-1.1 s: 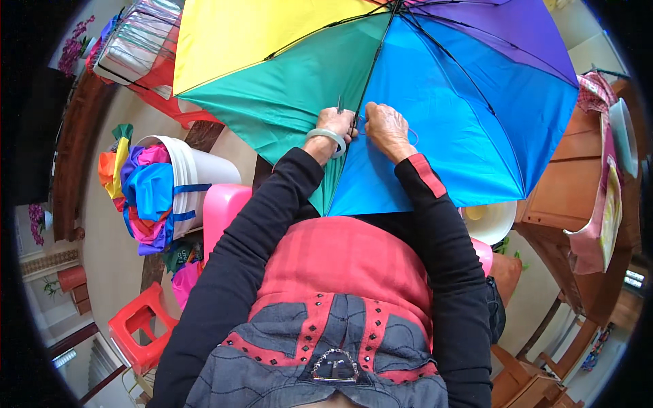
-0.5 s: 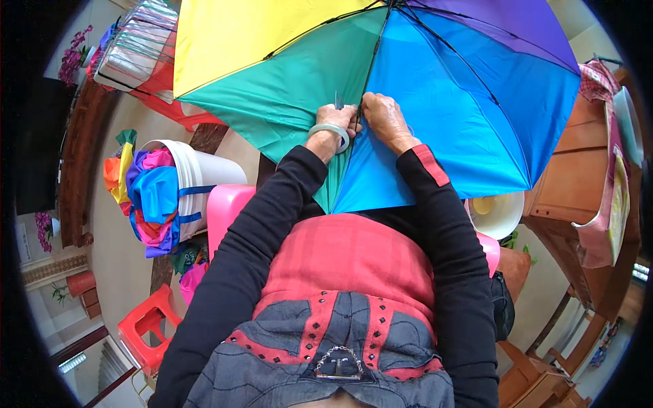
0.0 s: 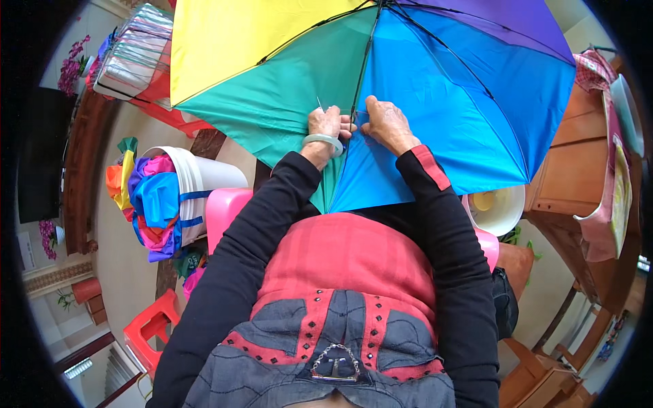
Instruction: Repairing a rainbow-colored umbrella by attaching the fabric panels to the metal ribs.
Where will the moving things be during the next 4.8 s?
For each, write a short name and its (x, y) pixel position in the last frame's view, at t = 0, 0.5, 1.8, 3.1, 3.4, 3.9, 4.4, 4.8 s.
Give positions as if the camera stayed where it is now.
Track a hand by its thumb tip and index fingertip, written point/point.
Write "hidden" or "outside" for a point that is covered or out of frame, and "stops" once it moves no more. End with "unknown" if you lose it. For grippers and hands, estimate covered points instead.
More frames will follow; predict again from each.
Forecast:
rainbow umbrella: (379, 20) (380, 20) (378, 16) (387, 16) (383, 13) (382, 12) (386, 12) (390, 11)
small metal thread snips: (321, 106) (323, 104) (337, 104) (317, 63) (314, 66) (325, 75) (342, 77) (324, 64)
needle with pink thread: (362, 111) (361, 111) (407, 75) (364, 68) (341, 78) (432, 60) (485, 61) (437, 55)
left hand: (337, 109)/(340, 113) (339, 107)/(341, 112) (356, 109)/(353, 115) (336, 70)/(337, 73) (334, 72)/(334, 75) (337, 83)/(334, 88) (338, 86)/(329, 82) (339, 73)/(336, 75)
right hand: (366, 125)/(375, 112) (363, 129)/(373, 113) (442, 57)/(437, 60) (371, 89)/(367, 85) (339, 90)/(339, 92) (457, 42)/(458, 43) (520, 51)/(523, 53) (448, 22)/(443, 22)

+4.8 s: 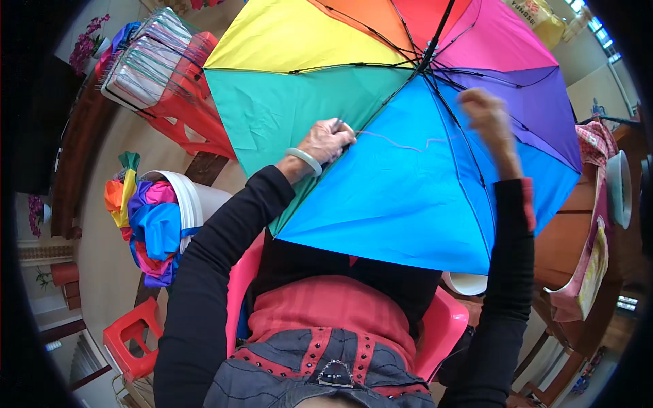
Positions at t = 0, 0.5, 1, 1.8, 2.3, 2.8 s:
small metal thread snips: (338, 125) (325, 119) (334, 126) (341, 136) (343, 146) (345, 148)
needle with pink thread: (449, 137) (345, 137) (499, 82) (543, 121) hidden hidden
left hand: (352, 139)/(348, 139) (341, 127)/(341, 131) (343, 137)/(340, 141) (336, 149)/(335, 143) (333, 146)/(331, 145) (336, 158)/(332, 152)
right hand: (468, 105)/(462, 102) (347, 142)/(345, 141) (551, 76)/(538, 61) (612, 139)/(604, 118) unknown

